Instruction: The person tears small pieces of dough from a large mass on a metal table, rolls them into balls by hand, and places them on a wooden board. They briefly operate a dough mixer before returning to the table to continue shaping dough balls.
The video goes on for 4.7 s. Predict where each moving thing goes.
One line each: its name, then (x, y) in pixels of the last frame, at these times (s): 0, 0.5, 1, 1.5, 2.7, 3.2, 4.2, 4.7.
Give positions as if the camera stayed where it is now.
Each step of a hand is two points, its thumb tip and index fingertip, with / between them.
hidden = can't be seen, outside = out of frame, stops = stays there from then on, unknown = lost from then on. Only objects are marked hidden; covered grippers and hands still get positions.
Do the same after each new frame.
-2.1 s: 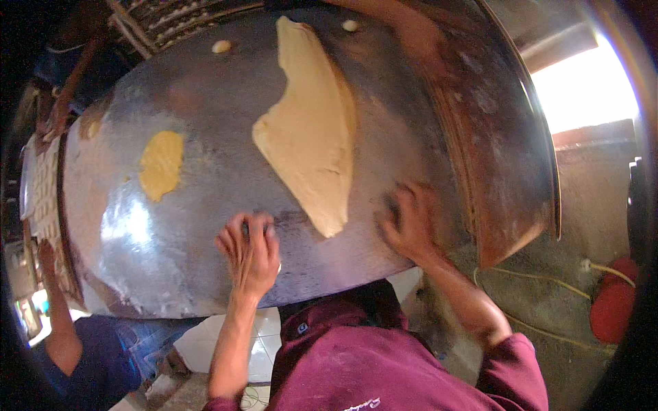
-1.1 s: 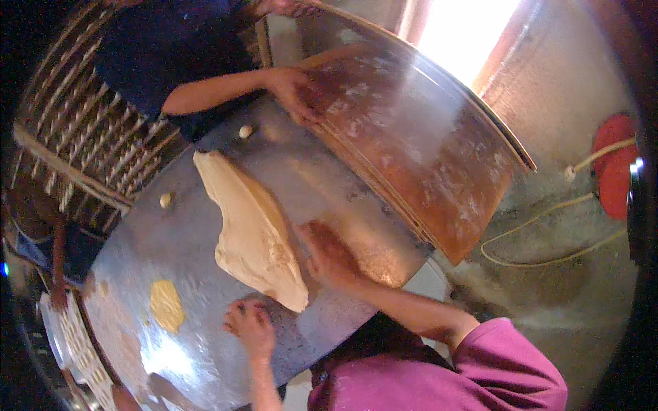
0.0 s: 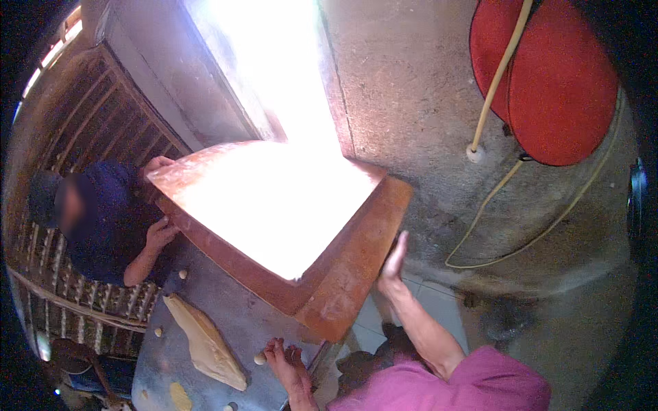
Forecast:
large dough mass: (206, 344) (206, 344) (206, 344) (206, 344) (206, 344) (206, 344) (215, 338) (221, 341)
small dough ball: (228, 408) (228, 408) (228, 408) (248, 408) hidden (238, 392) (304, 275) (304, 275)
small dough ball: (260, 359) (260, 359) (260, 359) hidden hidden (275, 364) (335, 293) (335, 293)
left hand: (276, 345)/(273, 342) (266, 350)/(262, 344) (336, 372)/(329, 371) (256, 407)/(249, 404) (259, 402)/(257, 399) (247, 386)/(234, 380) (244, 396)/(251, 386) outside
right hand: (413, 232)/(391, 225) (394, 225)/(382, 216) (373, 313)/(364, 301) (287, 368)/(278, 361) (271, 359)/(248, 345) (276, 371)/(262, 345) (249, 392)/(245, 382) (260, 406)/(252, 399)

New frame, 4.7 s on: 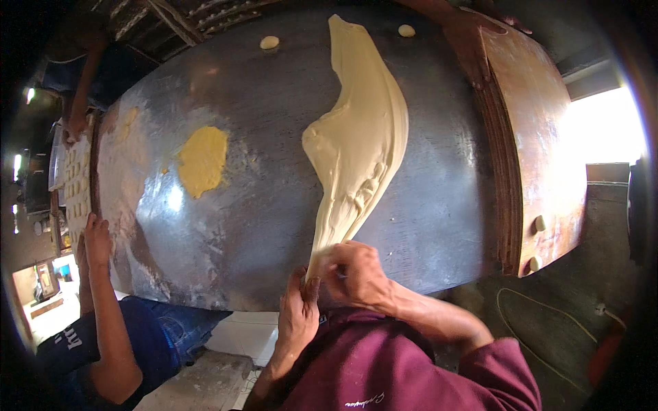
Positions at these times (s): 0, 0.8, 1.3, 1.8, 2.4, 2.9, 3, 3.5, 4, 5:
small dough ball: hidden hidden hidden hidden hidden (329, 237) (447, 205) (555, 219) stops
small dough ball: hidden hidden hidden hidden hidden (426, 236) (489, 256) (552, 246) stops
left hand: (324, 287)/(324, 285) (371, 259)/(374, 248) (339, 278)/(342, 274) (351, 270)/(354, 264) (326, 257)/(330, 256) (362, 233)/(351, 215) (469, 220)/(473, 197) (534, 267)/(536, 244) (354, 237)/(377, 222) (359, 214)/(382, 200)
right hand: (331, 276)/(336, 263) (414, 285)/(416, 245) (417, 262)/(412, 241) (417, 239)/(413, 217) (420, 216)/(419, 191) (426, 248)/(451, 216) (481, 256)/(522, 237) (542, 284)/(553, 282) (383, 272)/(395, 265) (365, 316)/(362, 308)

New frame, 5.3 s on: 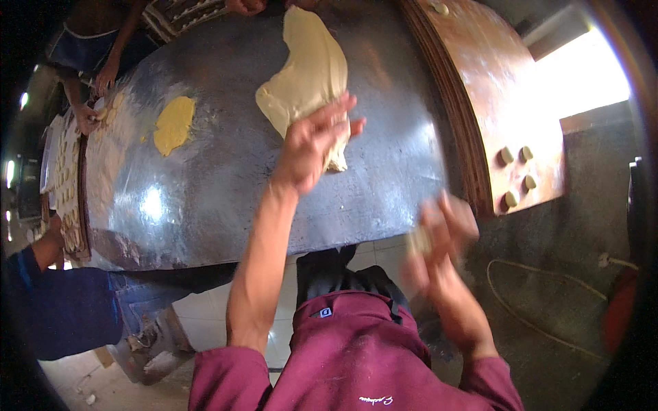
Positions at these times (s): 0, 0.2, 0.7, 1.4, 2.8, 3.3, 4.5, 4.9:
small dough ball: (334, 128) (287, 240) hidden hidden (526, 136) (541, 154) stops
small dough ball: (419, 242) (389, 228) hidden hidden (547, 185) stops
small dough ball: hidden hidden hidden hidden hidden hidden (123, 298) (305, 117)
left hand: (338, 135)/(344, 110) (309, 237)/(312, 223) (302, 212)/(303, 195) (305, 212)/(305, 212) (530, 146)/(536, 131) (448, 210)/(452, 193) (153, 263)/(170, 238) (289, 115)/(311, 109)
right hand: (377, 271)/(399, 234) (362, 247)/(364, 211) (374, 186)/(368, 158) (372, 164)/(366, 134) (536, 169)/(552, 178) (460, 205)/(476, 199) (286, 227)/(275, 198) (364, 335)/(373, 301)

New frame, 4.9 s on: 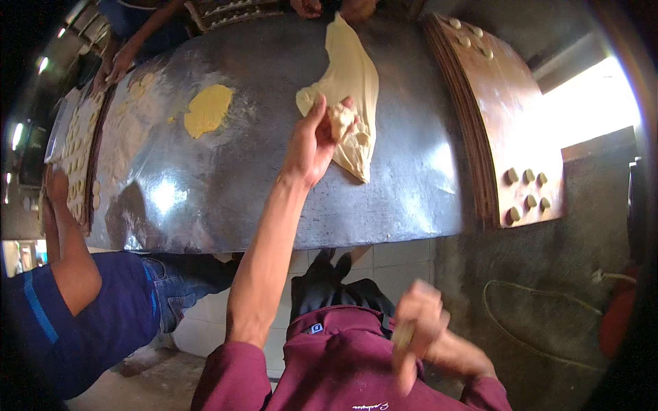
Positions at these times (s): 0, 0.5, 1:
small dough ball: (402, 337) (421, 257) (428, 190)
left hand: (328, 116)/(346, 115) (343, 210)/(341, 197) (308, 210)/(309, 204)
right hand: (377, 332)/(387, 300) (382, 197)/(381, 166) (407, 189)/(397, 156)

